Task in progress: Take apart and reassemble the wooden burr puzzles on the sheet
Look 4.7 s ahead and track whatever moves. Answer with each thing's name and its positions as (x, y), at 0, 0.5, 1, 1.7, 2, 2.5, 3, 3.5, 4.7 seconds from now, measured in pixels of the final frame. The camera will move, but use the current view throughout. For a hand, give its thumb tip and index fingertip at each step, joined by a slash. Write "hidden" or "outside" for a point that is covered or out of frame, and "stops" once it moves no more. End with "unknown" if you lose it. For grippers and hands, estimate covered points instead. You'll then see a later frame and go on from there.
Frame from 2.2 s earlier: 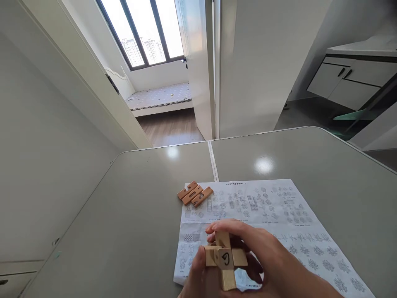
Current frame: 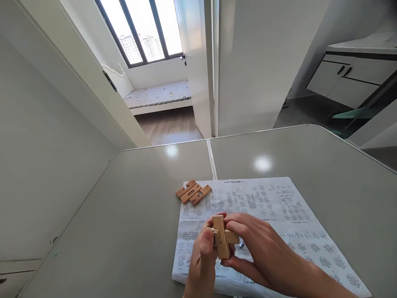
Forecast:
light wooden cross-shaped burr puzzle: (222, 238) (226, 247) (227, 246) (226, 248) (226, 245) (233, 266) (235, 272) (230, 256) (233, 252)
left hand: (206, 225)/(223, 217) (221, 249)/(221, 211) (217, 246)/(221, 213) (223, 249)/(231, 221) (224, 251)/(218, 219) (245, 283)/(213, 270) (250, 294)/(216, 280) (231, 271)/(211, 260) (228, 270)/(232, 232)
right hand: (225, 261)/(221, 233) (224, 267)/(217, 228) (224, 274)/(222, 221) (228, 286)/(234, 255) (229, 275)/(241, 254) outside/(251, 271) outside/(254, 277) (238, 285)/(227, 238) (244, 290)/(229, 228)

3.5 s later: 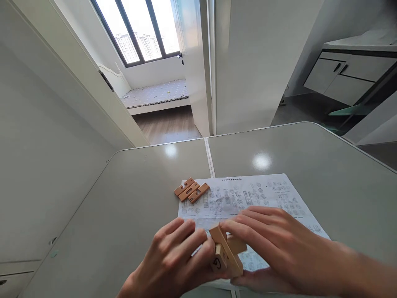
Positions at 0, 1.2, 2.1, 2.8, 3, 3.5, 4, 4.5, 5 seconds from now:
light wooden cross-shaped burr puzzle: (226, 251) (228, 247) (219, 232) (218, 243) (216, 238) (212, 241) (207, 240) (221, 244) (222, 240)
left hand: (226, 265)/(208, 255) (222, 263)/(227, 228) (211, 247)/(219, 216) (214, 275)/(217, 223) (219, 268)/(217, 225) (203, 258)/(217, 231) (195, 228)/(228, 228) (213, 239)/(203, 205) (231, 267)/(222, 226)
right hand: (233, 278)/(223, 233) (238, 282)/(223, 224) (224, 247)/(239, 256) (223, 259)/(228, 283) (220, 252)/(231, 274) (220, 246)/(242, 274) (208, 269)/(224, 277) (213, 269)/(205, 228) (230, 255)/(215, 220)

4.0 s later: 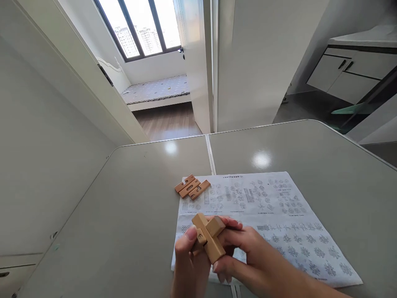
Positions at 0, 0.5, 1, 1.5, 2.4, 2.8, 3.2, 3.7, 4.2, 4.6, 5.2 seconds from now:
light wooden cross-shaped burr puzzle: (208, 237) (222, 240) (222, 236) (223, 243) (224, 240) (223, 240) (221, 239) (228, 248) (225, 249) (225, 250) (225, 258)
left hand: (196, 224)/(230, 225) (214, 235)/(204, 201) (232, 263)/(223, 223) (232, 265)/(221, 228) (233, 260)/(224, 225) (234, 282)/(217, 226) (221, 256)/(218, 228) (230, 268)/(217, 227) (224, 271)/(218, 232) (223, 271)/(215, 231) (246, 297)/(221, 234)
right hand: (209, 266)/(225, 274) (214, 265)/(206, 224) (231, 252)/(216, 216) (228, 261)/(215, 225) (226, 256)/(219, 224) (228, 261)/(217, 222) (231, 237)/(216, 228) (228, 231)/(215, 242) (232, 230)/(220, 244) (233, 240)/(233, 249) (234, 264)/(226, 265)

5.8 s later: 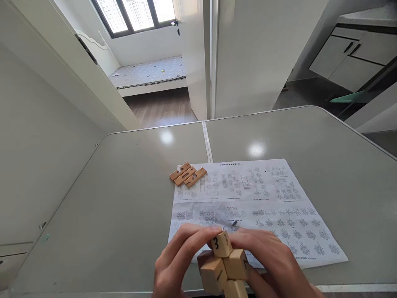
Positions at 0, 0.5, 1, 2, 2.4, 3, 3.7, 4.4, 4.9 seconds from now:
light wooden cross-shaped burr puzzle: (223, 265) (232, 278) (229, 271) (203, 262) (211, 266) (212, 262) (219, 228) (225, 238) (222, 230)
right hand: (236, 254)/(221, 249) (241, 272)/(225, 262) (242, 258)/(231, 250) (229, 266)/(225, 237) (225, 275)/(222, 260) (227, 267)/(222, 255) (222, 234)/(226, 234) (215, 265)/(236, 262) (229, 216)/(227, 260)

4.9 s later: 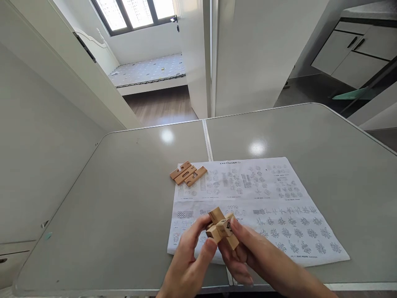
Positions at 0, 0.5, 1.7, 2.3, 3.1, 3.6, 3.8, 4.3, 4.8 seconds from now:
light wooden cross-shaped burr puzzle: (222, 229) (221, 225) (219, 249) (215, 246) (209, 231) (207, 228) (207, 229) (207, 226) (212, 232)
left hand: (210, 240)/(211, 217) (210, 235)/(218, 216) (208, 274)/(226, 238) (223, 273)/(226, 235) (199, 232)/(214, 222) (201, 231)/(212, 216) (200, 239)/(209, 218) (198, 230)/(209, 217) (219, 243)/(218, 221)
right hand: (230, 215)/(227, 259) (226, 229)/(226, 262) (212, 282)/(210, 277) (213, 271)/(212, 268) (205, 242)/(206, 258) (206, 237)/(207, 258) (208, 244)/(197, 248) (206, 239)/(195, 249) (216, 231)/(198, 235)

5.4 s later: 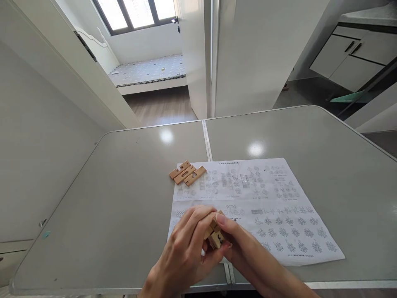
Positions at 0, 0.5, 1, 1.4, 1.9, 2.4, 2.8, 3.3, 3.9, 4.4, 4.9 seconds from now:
light wooden cross-shaped burr puzzle: (215, 232) (196, 219) (202, 218) (207, 219) (214, 226) (211, 223) (207, 207) (208, 208) (207, 210) (207, 211) (206, 207)
left hand: (222, 239)/(227, 219) (187, 228)/(201, 208) (198, 227)/(200, 209) (199, 238)/(204, 211) (207, 228)/(216, 218) (212, 227)/(201, 236) (209, 209)/(202, 219) (211, 213)/(204, 221) (207, 212)/(199, 222) (205, 211)/(199, 221) (209, 211)/(200, 217)
right hand: (215, 213)/(212, 238) (199, 241)/(192, 232) (211, 222)/(210, 234) (219, 214)/(218, 234) (210, 235)/(215, 244) (209, 228)/(218, 238) (205, 209)/(212, 218) (206, 211)/(211, 218) (206, 214)/(215, 219) (205, 216)/(214, 221) (204, 212)/(212, 217)

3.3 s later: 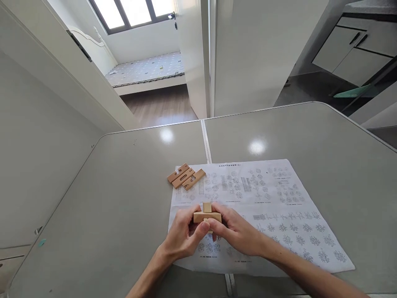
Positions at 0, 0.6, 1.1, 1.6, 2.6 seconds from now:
left hand: (210, 222)/(203, 229) (206, 220)/(197, 230) (204, 219)/(198, 229) (208, 220)/(199, 225) (207, 219)/(195, 230)

